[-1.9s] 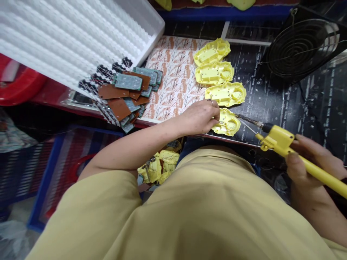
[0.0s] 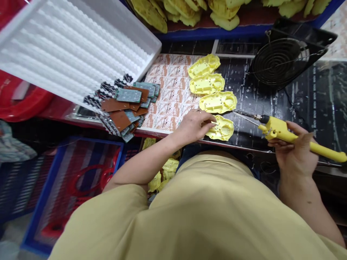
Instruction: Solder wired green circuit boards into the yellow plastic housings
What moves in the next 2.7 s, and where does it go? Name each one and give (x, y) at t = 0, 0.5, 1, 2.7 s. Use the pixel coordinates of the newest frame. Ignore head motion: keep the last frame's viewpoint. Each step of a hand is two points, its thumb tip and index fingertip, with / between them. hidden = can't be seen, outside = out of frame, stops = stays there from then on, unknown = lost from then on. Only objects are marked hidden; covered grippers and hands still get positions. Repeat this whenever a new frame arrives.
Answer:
yellow soldering gun: (287, 134) (283, 141) (264, 148) (267, 105)
left hand: (212, 123)/(214, 123) (213, 124)/(214, 124) (212, 124)/(213, 127) (141, 86)/(148, 89)
right hand: (314, 135)/(285, 125) (282, 142)/(289, 131) (253, 150)/(262, 154) (256, 112)/(269, 93)

